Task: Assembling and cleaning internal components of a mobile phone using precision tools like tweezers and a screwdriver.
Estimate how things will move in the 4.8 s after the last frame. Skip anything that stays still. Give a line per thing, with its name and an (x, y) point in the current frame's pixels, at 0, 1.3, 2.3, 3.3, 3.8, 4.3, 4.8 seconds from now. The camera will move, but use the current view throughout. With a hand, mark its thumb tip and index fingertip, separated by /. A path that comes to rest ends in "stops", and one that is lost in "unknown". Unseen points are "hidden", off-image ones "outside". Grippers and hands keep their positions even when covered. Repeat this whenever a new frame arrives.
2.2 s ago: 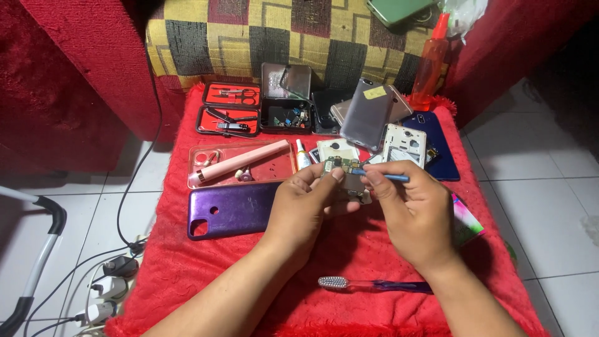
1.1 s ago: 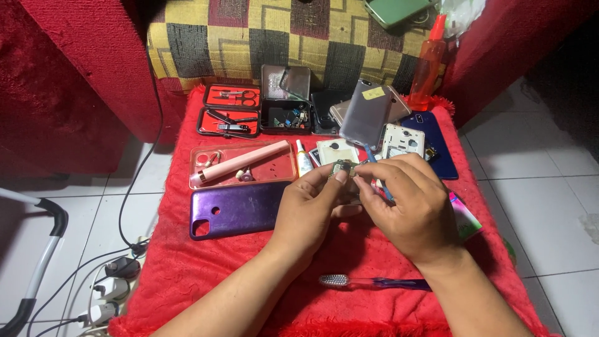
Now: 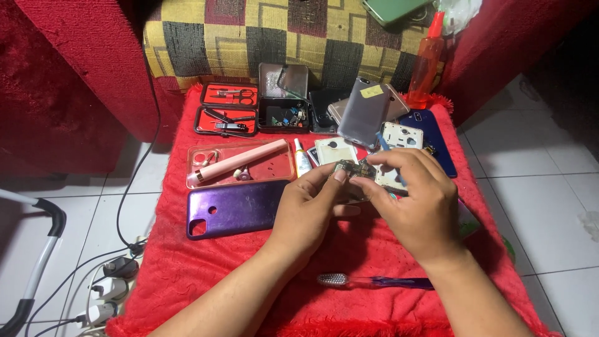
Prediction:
green phone circuit board: (354, 176) (391, 149) (346, 175) (338, 177) (340, 177) (341, 175) (329, 168)
thin blue pry tool: (388, 154) (444, 148) (432, 160) (376, 184) (375, 184) (355, 170) (340, 163)
left hand: (342, 172)/(349, 164) (318, 130)/(337, 131) (351, 181)/(351, 179) (351, 183)/(356, 183) (351, 184)/(352, 195) (345, 182)/(359, 183) (334, 175)/(345, 173)
right hand: (359, 171)/(369, 158) (410, 152)/(428, 130) (425, 163)/(408, 145) (370, 187)/(365, 176) (370, 189)/(362, 180) (363, 182)/(356, 172) (349, 178)/(343, 168)

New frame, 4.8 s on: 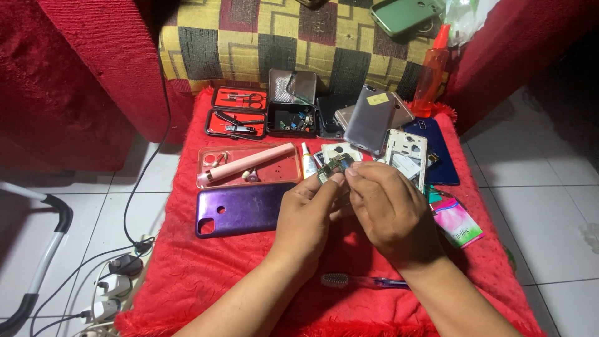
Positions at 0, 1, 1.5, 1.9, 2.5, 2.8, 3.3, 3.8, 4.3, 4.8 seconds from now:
green phone circuit board: (335, 171) (349, 178) (273, 145) (304, 154) (308, 163) (306, 164) (316, 168) (313, 169) (314, 169) (318, 171)
thin blue pry tool: (347, 166) (394, 158) (359, 149) (377, 214) (373, 220) stops
purple-handled toothbrush: (378, 282) (378, 282) (378, 282) (378, 282) (381, 225) (365, 181) (359, 170) (350, 188) (363, 168) (355, 188)
left hand: (340, 178)/(351, 177) (363, 183)/(370, 189) (276, 146)/(271, 136) (319, 155)/(311, 152) (315, 164)/(317, 135) (284, 146)/(322, 139) (291, 149)/(328, 143) (284, 150)/(323, 143) (287, 151)/(324, 144) (292, 149)/(330, 144)
right hand: (355, 181)/(350, 171) (371, 172)/(370, 166) (354, 161)/(352, 158) (393, 230)/(364, 228) (396, 250)/(397, 242) (380, 192)/(366, 171) (365, 184)/(360, 164) (347, 192)/(336, 183) (370, 178)/(357, 166) (357, 194)/(338, 183)

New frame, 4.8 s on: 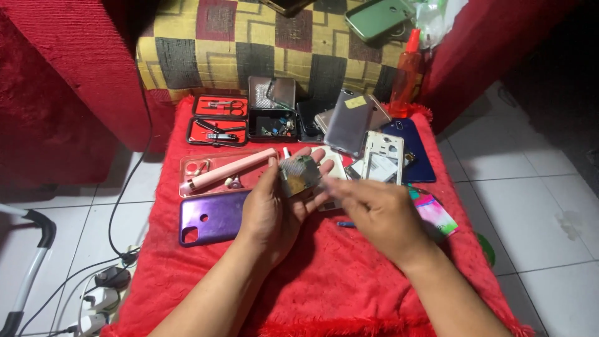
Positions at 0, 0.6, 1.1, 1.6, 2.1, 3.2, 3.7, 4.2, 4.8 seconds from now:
green phone circuit board: (299, 175) (295, 170) (295, 172) (293, 174) (289, 172) (298, 172) (322, 176) (275, 172) (277, 185)
purple-handled toothbrush: (335, 191) (336, 172) (328, 184) (319, 191) (322, 184) (312, 195) (354, 166) (325, 179) (315, 182)
left hand: (272, 155)/(311, 149) (224, 155)/(315, 144) (225, 158)/(305, 141) (226, 154)/(301, 141) (239, 142)/(300, 137) (244, 151)/(302, 139) (304, 165)/(311, 142) (211, 151)/(283, 132) (222, 147)/(302, 135)
right hand: (337, 196)/(318, 186) (344, 186)/(340, 164) (330, 197)/(320, 181) (329, 204)/(318, 182) (334, 202)/(324, 181) (317, 206)/(312, 186) (335, 186)/(332, 188) (340, 198)/(326, 174) (329, 194)/(317, 173)

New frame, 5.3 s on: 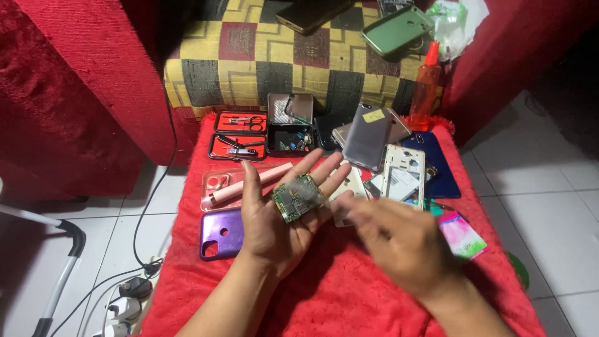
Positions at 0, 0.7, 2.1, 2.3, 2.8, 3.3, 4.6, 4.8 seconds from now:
green phone circuit board: (299, 198) (308, 197) (333, 258) stops
purple-handled toothbrush: (344, 206) (461, 178) (419, 280) (419, 280) (419, 280) (427, 279) (370, 214) (375, 208)
orange spray bottle: (425, 88) (425, 88) (425, 88) (425, 88) (404, 86) (330, 210) hidden hidden
left hand: (243, 160)/(321, 150) (304, 189)/(309, 157) (295, 205)/(294, 190) (332, 227)/(321, 227) (351, 217)/(341, 163) (338, 241)/(318, 173) (323, 223)/(327, 187) (310, 222)/(320, 188)
right hand: (353, 225)/(344, 203) (460, 192)/(461, 176) (429, 181)/(438, 194) (422, 133)/(439, 128) (391, 117)/(422, 86) (382, 288)/(398, 280) (378, 214)/(376, 208) (384, 213)/(382, 200)

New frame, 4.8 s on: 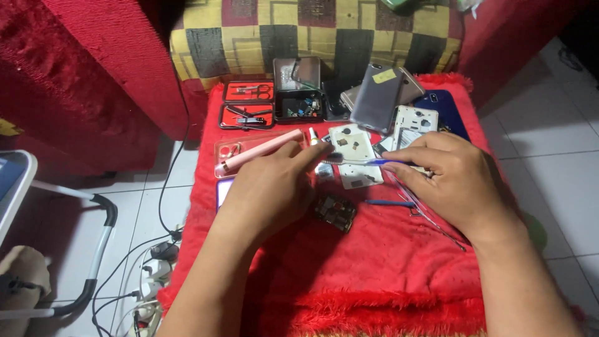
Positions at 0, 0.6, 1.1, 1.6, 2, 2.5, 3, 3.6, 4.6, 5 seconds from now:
green phone circuit board: (335, 213) (335, 213) (335, 213) (335, 213) (335, 213) (335, 213) (335, 213) (339, 210) (315, 147) (317, 148)
purple-handled toothbrush: (379, 162) (382, 157) (385, 154) (485, 100) (513, 92) (497, 94) (349, 161) (351, 164) (362, 162) (371, 153)
orange spray bottle: hidden hidden hidden (311, 110) (456, 29) (448, 51) (428, 38) stops
left hand: (315, 178)/(324, 145) (329, 182)/(342, 141) (320, 181)/(332, 144) (315, 130)/(305, 54) (465, 15)/outside (436, 30)/outside (216, 71)/(260, 121) (213, 126)/(271, 135) (273, 129)/(312, 113) (271, 129)/(318, 115)
right hand: (389, 168)/(387, 155) (385, 162)/(388, 152) (387, 158)/(393, 150) (495, 109)/(497, 102) (521, 107)/(522, 103) (505, 104)/(504, 103) (336, 215)/(366, 192) (340, 231)/(352, 206) (381, 180)/(364, 154) (383, 171)/(372, 145)

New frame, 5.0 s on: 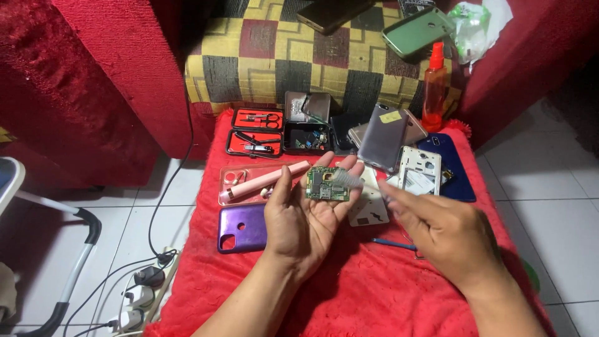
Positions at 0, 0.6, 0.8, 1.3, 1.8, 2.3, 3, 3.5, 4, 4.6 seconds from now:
green phone circuit board: (328, 183) (328, 185) (334, 185) (339, 188) (321, 180) (322, 179) (336, 172) (305, 194) (319, 200) (289, 189)
purple-handled toothbrush: (384, 195) (380, 186) (373, 200) (375, 190) (370, 193) (366, 207) (406, 175) (362, 205) (361, 196) (451, 214)
left hand: (286, 163)/(332, 152) (273, 161)/(335, 154) (273, 162)/(343, 154) (278, 162)/(351, 158) (253, 161)/(325, 148) (251, 164)/(321, 144) (327, 176)/(321, 157) (246, 165)/(317, 143) (254, 166)/(337, 147) (276, 168)/(306, 133)
right hand: (394, 213)/(385, 186) (388, 205)/(382, 179) (374, 219)/(366, 193) (383, 201)/(374, 176) (376, 209)/(370, 184) (373, 227)/(362, 203) (409, 190)/(410, 167) (381, 224)/(367, 197) (377, 211)/(360, 188) (448, 220)/(440, 213)

